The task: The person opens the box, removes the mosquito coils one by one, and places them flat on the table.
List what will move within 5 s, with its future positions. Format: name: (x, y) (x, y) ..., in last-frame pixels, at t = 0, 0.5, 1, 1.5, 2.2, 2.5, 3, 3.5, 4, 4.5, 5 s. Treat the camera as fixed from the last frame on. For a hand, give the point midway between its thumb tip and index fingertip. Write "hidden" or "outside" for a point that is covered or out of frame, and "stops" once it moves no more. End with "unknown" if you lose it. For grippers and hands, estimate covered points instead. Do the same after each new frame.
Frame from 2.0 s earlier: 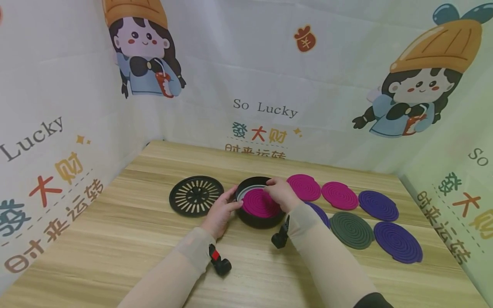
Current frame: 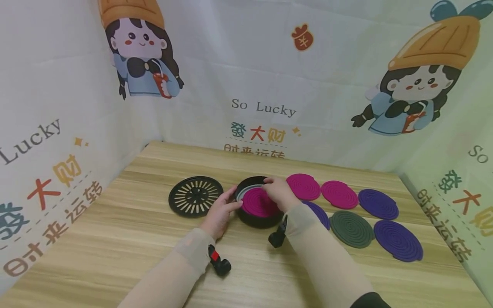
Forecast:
right hand: (256, 182) (258, 182) (260, 180) (258, 183) (263, 177) (269, 177) (268, 180) (267, 181) (266, 182) stops

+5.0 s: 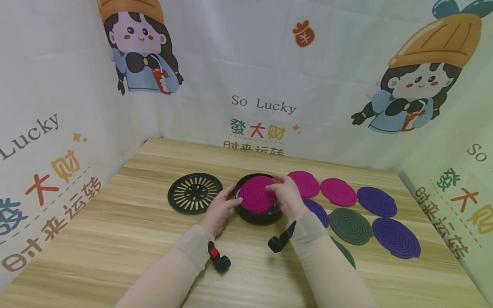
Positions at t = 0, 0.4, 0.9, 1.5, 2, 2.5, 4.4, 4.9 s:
magenta mosquito coil: (258, 195) (257, 193) (258, 194) (258, 194) (259, 192) (266, 189) hidden hidden

